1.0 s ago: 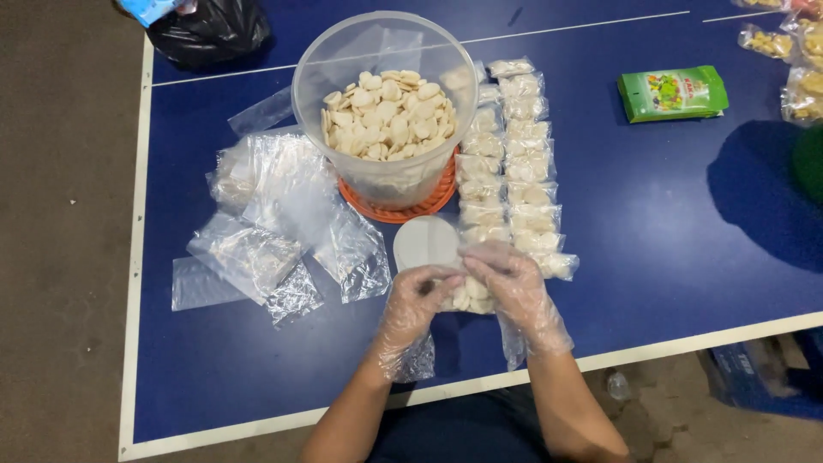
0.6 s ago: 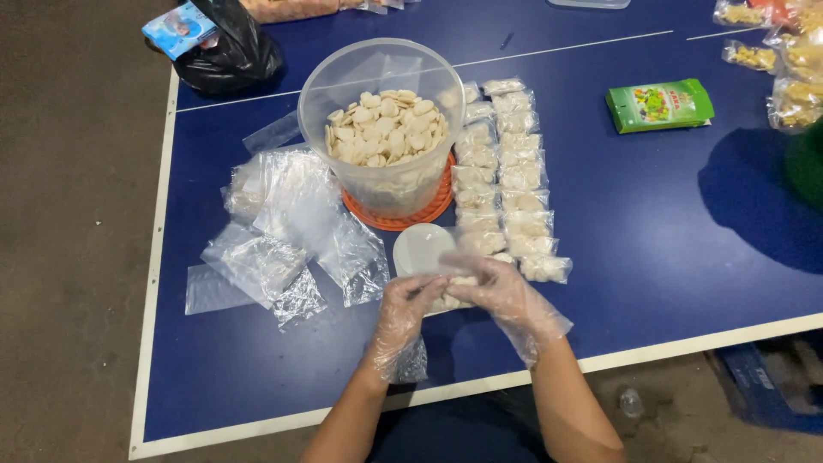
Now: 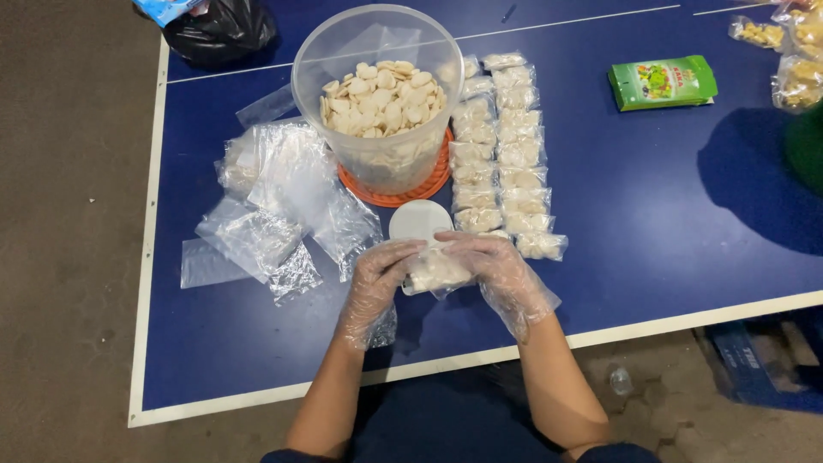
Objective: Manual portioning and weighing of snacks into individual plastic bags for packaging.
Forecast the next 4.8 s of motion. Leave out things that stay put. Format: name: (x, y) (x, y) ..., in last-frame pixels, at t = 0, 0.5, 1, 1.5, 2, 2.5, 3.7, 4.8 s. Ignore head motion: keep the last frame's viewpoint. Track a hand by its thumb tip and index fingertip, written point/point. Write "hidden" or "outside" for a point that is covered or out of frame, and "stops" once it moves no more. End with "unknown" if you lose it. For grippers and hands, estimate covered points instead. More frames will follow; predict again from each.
small clear plastic bag of white crackers: (436, 273) (424, 277) (442, 280) (426, 231) stops
left hand: (421, 260)/(423, 249) (426, 288)/(417, 266) (441, 270)/(437, 256) (416, 233)/(415, 225) (321, 249)/(322, 249) (321, 246)/(325, 249) (436, 260)/(431, 216) (435, 249)/(426, 208)
right hand: (452, 257)/(440, 251) (428, 272)/(414, 267) (448, 277)/(443, 267) (638, 234)/(634, 210) (632, 236)/(635, 220) (631, 233)/(633, 223) (643, 231)/(626, 234) (643, 231)/(628, 236)

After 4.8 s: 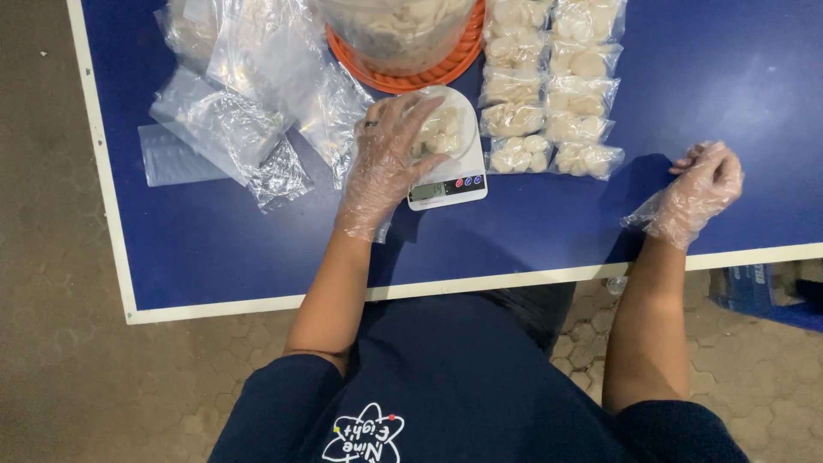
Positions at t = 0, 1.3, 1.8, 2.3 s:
small clear plastic bag of white crackers: (438, 132) (456, 157) (446, 210) (452, 219)
left hand: (448, 159)/(440, 101) (473, 180)/(456, 112) (468, 245)/(470, 192) (462, 227)/(459, 193)
right hand: (723, 145)/(698, 150) (692, 154)/(693, 140) (510, 233)/(508, 213) (502, 210)/(525, 179)

